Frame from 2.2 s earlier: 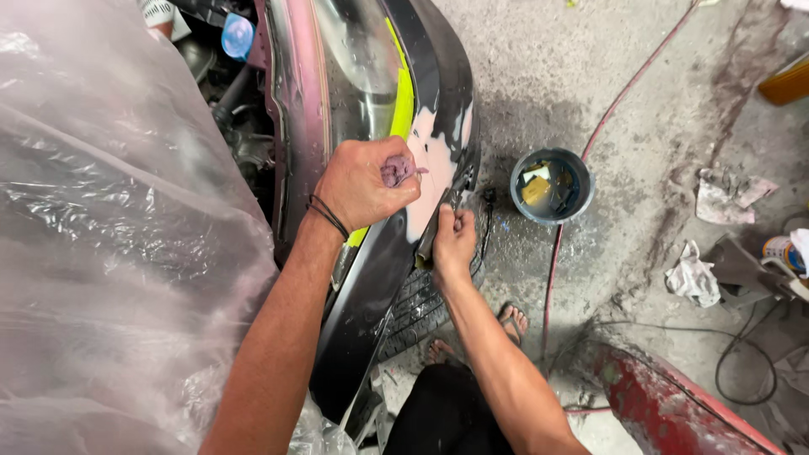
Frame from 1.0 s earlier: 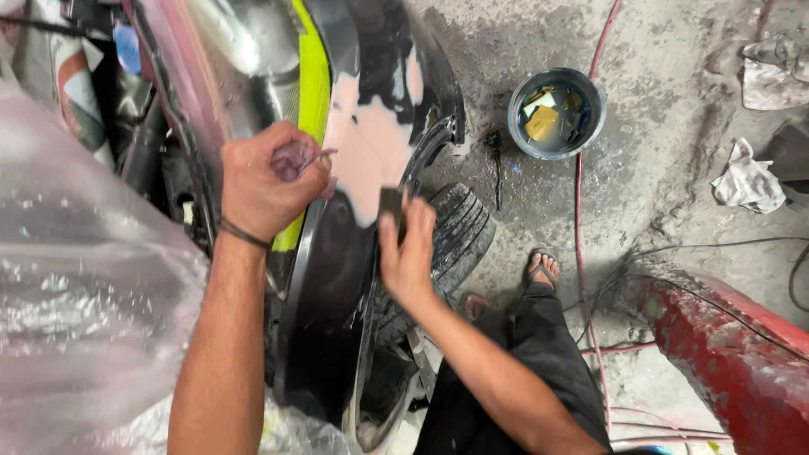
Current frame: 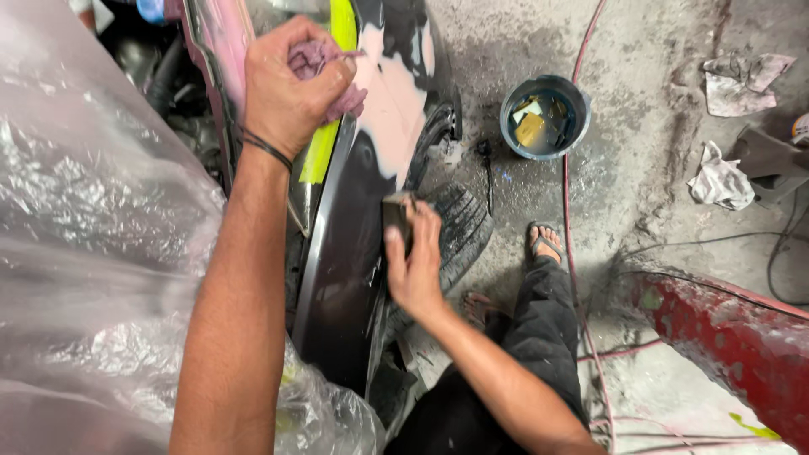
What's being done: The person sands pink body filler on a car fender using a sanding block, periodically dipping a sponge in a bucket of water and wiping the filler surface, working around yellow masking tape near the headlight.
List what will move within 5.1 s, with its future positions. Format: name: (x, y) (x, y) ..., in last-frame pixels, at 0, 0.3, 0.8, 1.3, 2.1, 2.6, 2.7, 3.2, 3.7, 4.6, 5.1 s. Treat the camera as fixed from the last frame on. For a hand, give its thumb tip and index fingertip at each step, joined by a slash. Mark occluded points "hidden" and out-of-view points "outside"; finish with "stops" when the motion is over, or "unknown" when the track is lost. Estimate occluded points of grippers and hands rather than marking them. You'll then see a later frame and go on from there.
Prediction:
dark sandpaper-wrapped sanding block: (397, 222) (413, 165) (405, 205) (404, 199) (420, 113) (356, 106) (360, 123) (381, 143) (389, 55) (379, 48) (376, 50)
crumpled purple rag: (324, 68) (321, 63) (327, 67) (331, 69) (296, 57) (252, 113) (263, 122) (323, 33) (339, 19) outside outside
left hand: (349, 59)/(337, 65) (347, 65)/(335, 62) (345, 69)/(342, 61) (355, 75)/(348, 72) (326, 48)/(312, 49) (227, 88)/(211, 84) (245, 97)/(225, 90) (337, 41)/(329, 21) (354, 10)/(334, 23) outside outside
right hand: (394, 209)/(411, 179) (410, 161)/(427, 144) (402, 202)/(412, 178) (401, 183)/(412, 156) (418, 106)/(429, 74) (365, 143)/(356, 99) (361, 141)/(350, 99) (365, 138)/(354, 110) (373, 100)/(360, 64) (380, 63)/(366, 30) (374, 43)/(352, 6)

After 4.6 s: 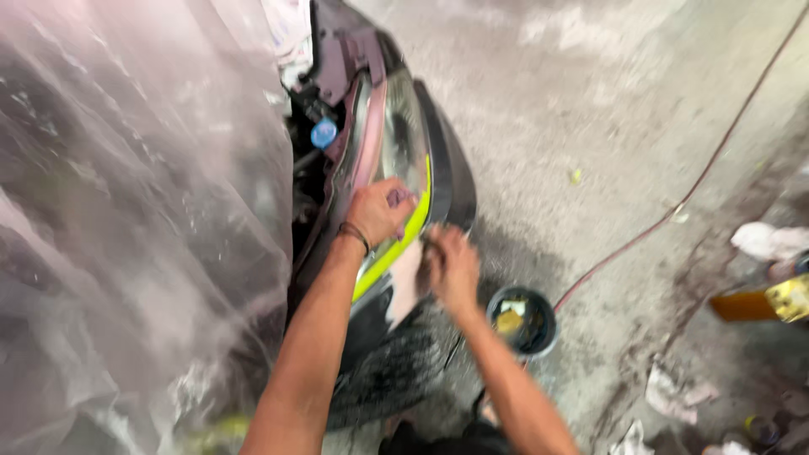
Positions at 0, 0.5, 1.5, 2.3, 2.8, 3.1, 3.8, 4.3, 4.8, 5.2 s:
dark sandpaper-wrapped sanding block: (435, 248) (432, 249) (444, 220) (434, 248) (420, 271) (424, 262) (424, 268) (443, 247) (431, 255) (441, 238)
right hand: (430, 256)/(433, 234) (434, 244)/(433, 220) (436, 233)/(438, 211) (422, 268)/(430, 247) (413, 280)/(422, 257) (412, 284)/(422, 262) (418, 276)/(426, 255) (425, 265)/(435, 252) (421, 264)/(430, 248) (430, 258)/(436, 240)

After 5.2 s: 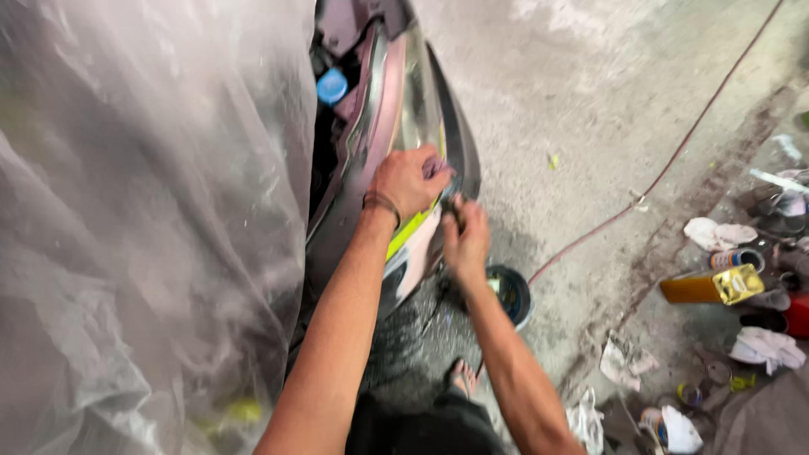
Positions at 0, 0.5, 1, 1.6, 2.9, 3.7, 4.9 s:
dark sandpaper-wrapped sanding block: (454, 212) (440, 231) (442, 231) (453, 208) (447, 215) (450, 219) (423, 258)
right hand: (441, 232)/(448, 214) (440, 234)/(447, 211) (441, 233)/(447, 207) (450, 217)/(452, 193) (446, 217)/(447, 192) (441, 216)/(449, 194) (414, 263)/(428, 240)

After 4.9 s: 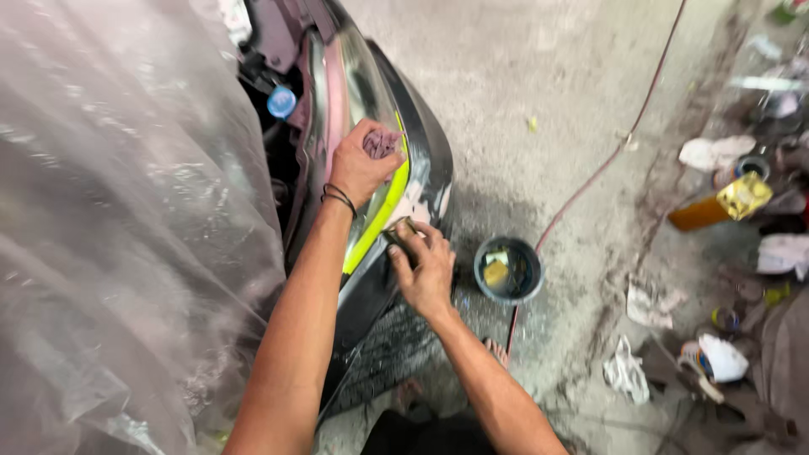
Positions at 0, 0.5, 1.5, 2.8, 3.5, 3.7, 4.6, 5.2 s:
dark sandpaper-wrapped sanding block: (402, 239) (412, 215) (389, 262) (389, 261) (401, 244) (410, 225) (427, 198) (427, 214)
crumpled purple rag: (382, 144) (388, 182) (395, 169) (384, 159) (386, 159) (383, 161) (368, 169) (359, 176)
left hand: (396, 156)/(388, 144) (408, 192)/(407, 174) (396, 158)/(407, 163) (397, 164)/(385, 159) (396, 163)/(386, 158) (394, 163)/(386, 157) (383, 170)/(380, 169) (373, 178)/(371, 175)
right hand: (395, 245)/(402, 220) (392, 239)/(401, 218) (386, 254)/(390, 229) (381, 273)/(388, 248) (396, 248)/(404, 224) (405, 229)/(415, 209) (416, 197)/(428, 186) (418, 218)/(431, 201)

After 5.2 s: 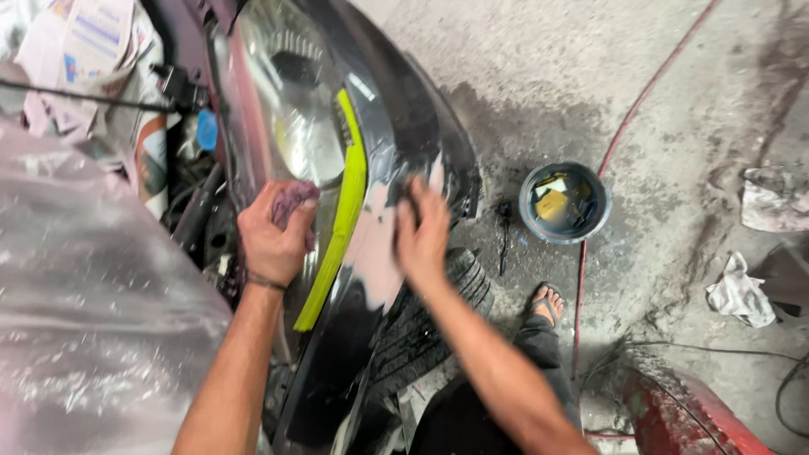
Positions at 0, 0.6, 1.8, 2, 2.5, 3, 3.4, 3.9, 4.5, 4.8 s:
dark sandpaper-wrapped sanding block: (412, 200) (418, 203) (412, 181) (424, 124) (399, 129) (402, 179) (411, 178) (429, 143) (420, 192) (431, 167)
right hand: (402, 208)/(415, 181) (415, 198)/(428, 171) (411, 169)/(419, 141) (415, 143)/(424, 122) (396, 115)/(402, 87) (400, 172)/(406, 142) (411, 171)/(419, 141) (416, 152)/(423, 126) (416, 189)/(430, 162) (423, 185)/(438, 161)

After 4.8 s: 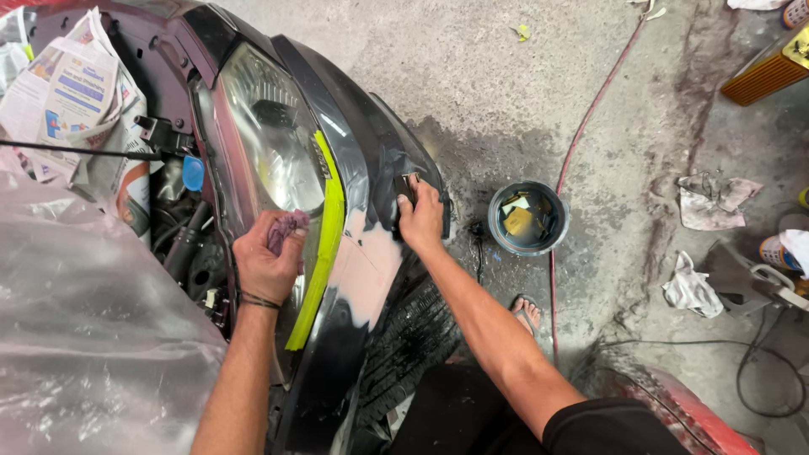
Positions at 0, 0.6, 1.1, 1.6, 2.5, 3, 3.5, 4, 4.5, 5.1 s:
dark sandpaper-wrapped sanding block: (406, 192) (395, 243) (408, 201) (403, 228) (377, 262) (355, 200) (443, 74) (533, 181) (552, 24) (519, 73)
crumpled purple rag: (287, 230) (288, 233) (288, 235) (287, 225) (293, 200) (285, 210) (279, 218) (281, 204) (492, 38) (544, 102)
left hand: (300, 226)/(297, 221) (302, 228)/(298, 224) (300, 232)/(297, 227) (300, 220)/(300, 216) (300, 198)/(294, 195) unknown
right hand: (399, 209)/(412, 187) (389, 233)/(399, 207) (399, 210)/(409, 189) (394, 243)/(407, 226) (364, 281)/(373, 252) (339, 219)/(348, 175) (417, 90)/(415, 58) (516, 157)/(506, 152) outside/(506, 22) (481, 67)/(506, 101)

